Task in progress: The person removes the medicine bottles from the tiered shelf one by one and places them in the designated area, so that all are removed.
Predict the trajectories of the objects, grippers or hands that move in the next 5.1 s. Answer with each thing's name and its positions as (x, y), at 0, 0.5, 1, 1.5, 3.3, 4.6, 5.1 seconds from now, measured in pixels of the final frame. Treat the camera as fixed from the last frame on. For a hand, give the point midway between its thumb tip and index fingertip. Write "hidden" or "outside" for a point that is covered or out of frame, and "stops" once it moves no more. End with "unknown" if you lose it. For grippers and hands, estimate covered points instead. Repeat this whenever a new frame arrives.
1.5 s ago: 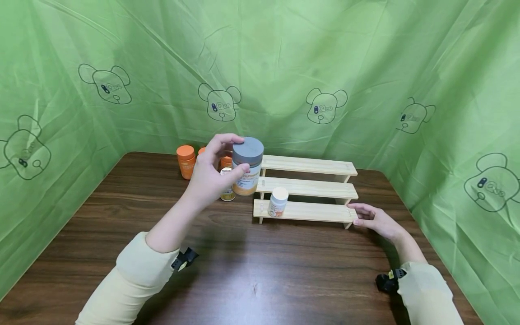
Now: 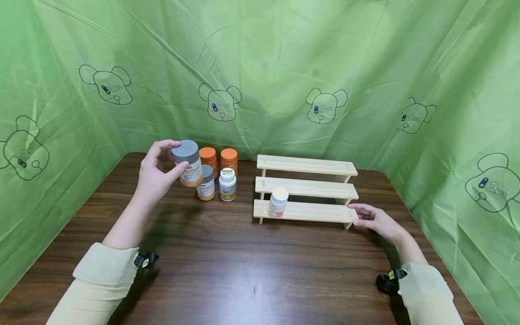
gray-lidded supplement bottle: (188, 163) (180, 167) (179, 171) (180, 177) stops
left hand: (179, 153) (171, 157) (170, 163) (172, 168) (187, 156) (241, 170) (260, 179)

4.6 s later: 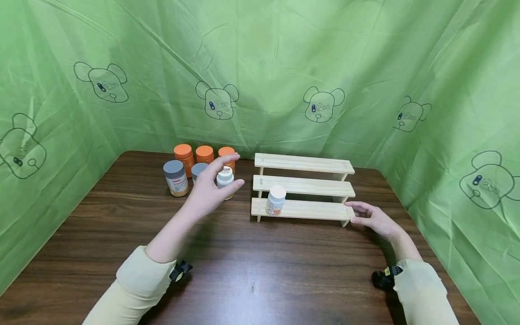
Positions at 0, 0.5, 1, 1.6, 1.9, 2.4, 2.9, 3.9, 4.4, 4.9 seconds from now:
small white medicine bottle with orange and blue label: (275, 200) (275, 200) (275, 200) (275, 200) (276, 201) (275, 201) (275, 201) (260, 205) (247, 206) (234, 207)
left hand: (239, 168) (258, 177) (271, 183) (276, 186) (277, 189) (277, 192) (276, 193) (261, 197) (246, 197) (232, 199)

